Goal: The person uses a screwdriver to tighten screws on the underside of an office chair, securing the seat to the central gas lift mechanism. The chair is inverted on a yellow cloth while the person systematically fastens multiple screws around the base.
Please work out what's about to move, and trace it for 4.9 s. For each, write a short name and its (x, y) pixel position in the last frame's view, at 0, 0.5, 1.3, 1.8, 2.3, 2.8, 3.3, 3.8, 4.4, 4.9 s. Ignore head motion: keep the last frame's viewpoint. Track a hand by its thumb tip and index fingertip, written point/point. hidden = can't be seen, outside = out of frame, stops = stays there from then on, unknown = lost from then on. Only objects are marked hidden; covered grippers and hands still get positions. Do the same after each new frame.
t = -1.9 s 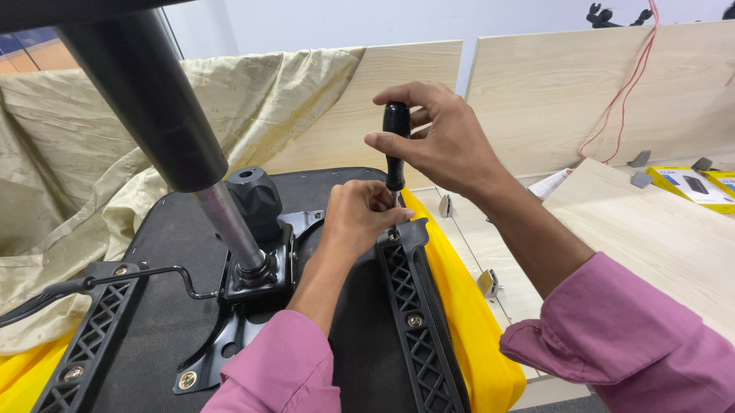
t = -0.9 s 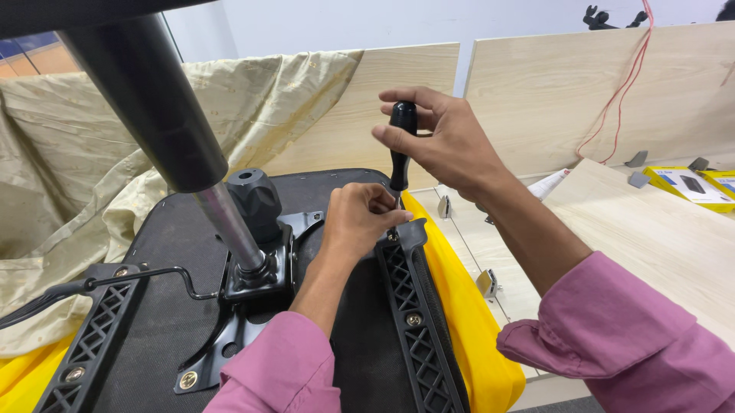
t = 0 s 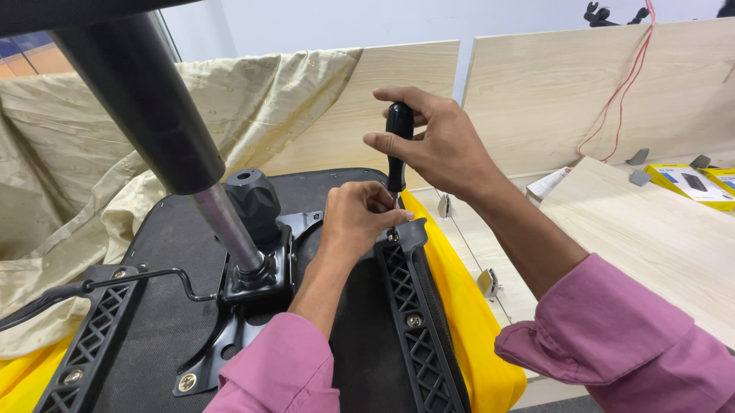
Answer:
black-handled screwdriver: (396, 168) (400, 166) (402, 165) (456, 189) (471, 211) (487, 313) (449, 316) (470, 300) (453, 313) (488, 274)
left hand: (404, 218)/(389, 212) (406, 218)/(389, 209) (422, 268)/(371, 234) (423, 258)/(374, 236) (422, 258)/(390, 228) (388, 221)/(394, 216) (383, 219)/(396, 223) (387, 220)/(399, 225) (385, 221)/(398, 229) (391, 228)/(399, 225)
right hand: (373, 144)/(384, 100) (386, 136)/(396, 99) (403, 138)/(400, 100) (472, 159)/(502, 146) (526, 191)/(519, 203) (524, 310)/(506, 315) (444, 326)/(443, 347) (480, 294)/(480, 331) (454, 319)/(452, 336) (510, 272)/(529, 274)

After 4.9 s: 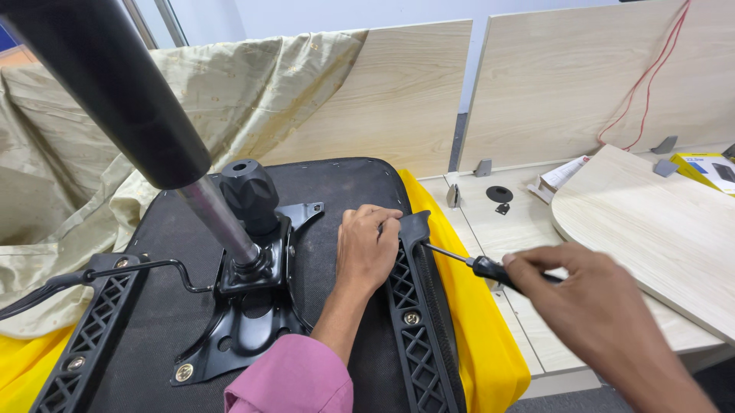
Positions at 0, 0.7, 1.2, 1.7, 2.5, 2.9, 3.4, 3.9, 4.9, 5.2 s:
black-handled screwdriver: (487, 267) (491, 240) (497, 240) (456, 174) (411, 162) (397, 159) (388, 163) (389, 160) (396, 160) (395, 155)
left hand: (390, 220)/(399, 217) (376, 221)/(388, 218) (383, 208)/(381, 217) (380, 212)/(389, 224) (377, 213)/(386, 224) (379, 212)/(386, 222) (370, 219)/(385, 227) (379, 214)/(381, 218) (397, 223)/(397, 215) (397, 222)/(383, 217)
right hand: (509, 266)/(529, 268) (505, 196)/(557, 170) (513, 198)/(565, 176) (463, 137)/(504, 112) (400, 137)/(422, 108) (391, 126)/(396, 90) (391, 128)/(381, 92) (390, 124)/(387, 85) (398, 127)/(389, 81) (386, 131)/(393, 83)

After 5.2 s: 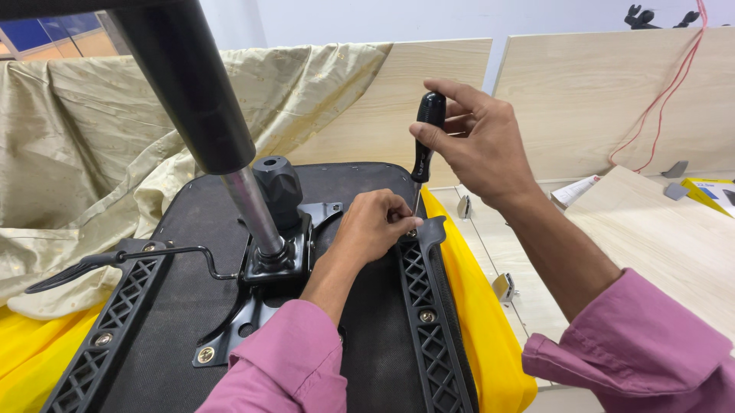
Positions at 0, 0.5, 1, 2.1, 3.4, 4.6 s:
black-handled screwdriver: (423, 159) (439, 149) (444, 169) (455, 169) (463, 171) (474, 179)
left hand: (419, 224)/(405, 219) (408, 228)/(408, 229) (409, 219)/(407, 224) (403, 233)/(403, 230) (410, 241)/(401, 225) (404, 228)/(404, 227)
right hand: (419, 135)/(427, 91) (447, 111)/(457, 67) (452, 140)/(470, 96) (469, 135)/(491, 94) (483, 136)/(505, 100) (497, 141)/(526, 112)

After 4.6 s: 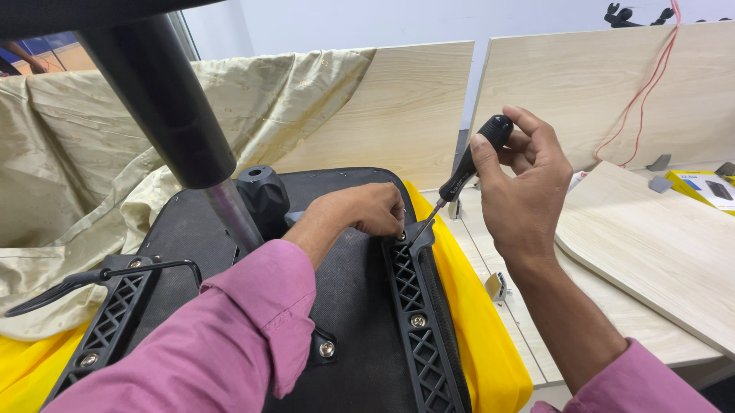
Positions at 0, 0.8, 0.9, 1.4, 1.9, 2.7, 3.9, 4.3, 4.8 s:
black-handled screwdriver: (458, 181) (432, 166) (419, 167) (426, 170) (393, 158) (410, 150) (413, 166) (407, 167) (403, 170)
left hand: (392, 231)/(392, 230) (387, 226)/(381, 228) (386, 226)/(384, 218) (391, 241)/(396, 237) (406, 241)/(389, 230) (402, 235)/(398, 231) (394, 220)/(394, 233) stops
right hand: (478, 142)/(505, 113) (437, 130)/(458, 93) (418, 141)/(432, 104) (428, 133)/(431, 132) (377, 123)/(383, 96) (405, 105)/(415, 72) (403, 140)/(416, 97) (400, 141)/(405, 100) (408, 141)/(396, 103)

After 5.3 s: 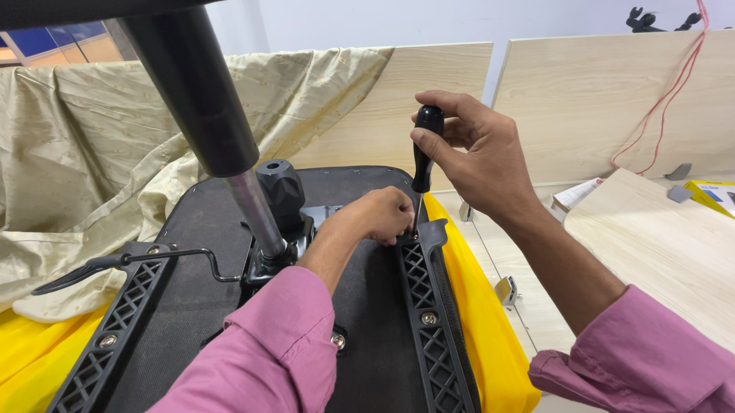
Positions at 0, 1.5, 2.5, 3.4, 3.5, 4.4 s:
left hand: (406, 218)/(407, 229) (403, 220)/(406, 226) (401, 221)/(403, 226) (412, 213)/(418, 202) (413, 207)/(420, 199) (422, 214)/(412, 202)
right hand: (417, 138)/(421, 101) (430, 142)/(420, 104) (422, 158)/(434, 111) (413, 141)/(412, 98) (410, 136)/(412, 92) (407, 140)/(421, 97)

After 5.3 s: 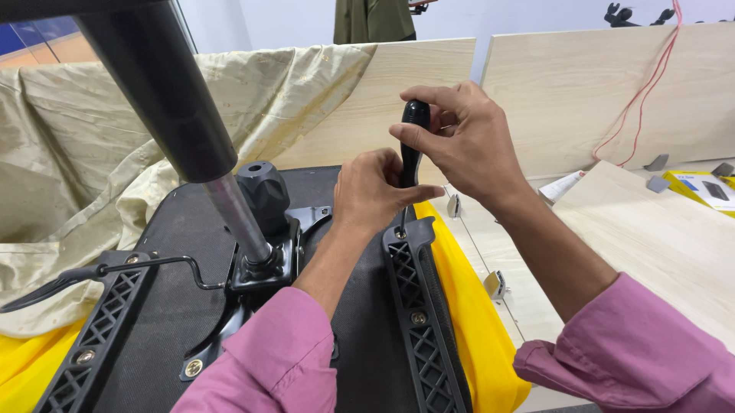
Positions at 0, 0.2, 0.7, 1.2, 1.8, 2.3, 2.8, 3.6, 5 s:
left hand: (427, 198)/(394, 192) (434, 169)/(431, 160) (420, 189)/(402, 174) (428, 184)/(406, 148) (418, 179)/(403, 159) (418, 176)/(397, 167) (423, 172)/(425, 145) (427, 183)/(420, 152) (405, 185)/(386, 172)
right hand: (404, 133)/(412, 101) (412, 113)/(408, 82) (404, 141)/(410, 100) (405, 135)/(411, 95) (398, 136)/(402, 94) (400, 134)/(402, 93) (417, 126)/(411, 85) (422, 118)/(429, 79) (385, 146)/(398, 91)

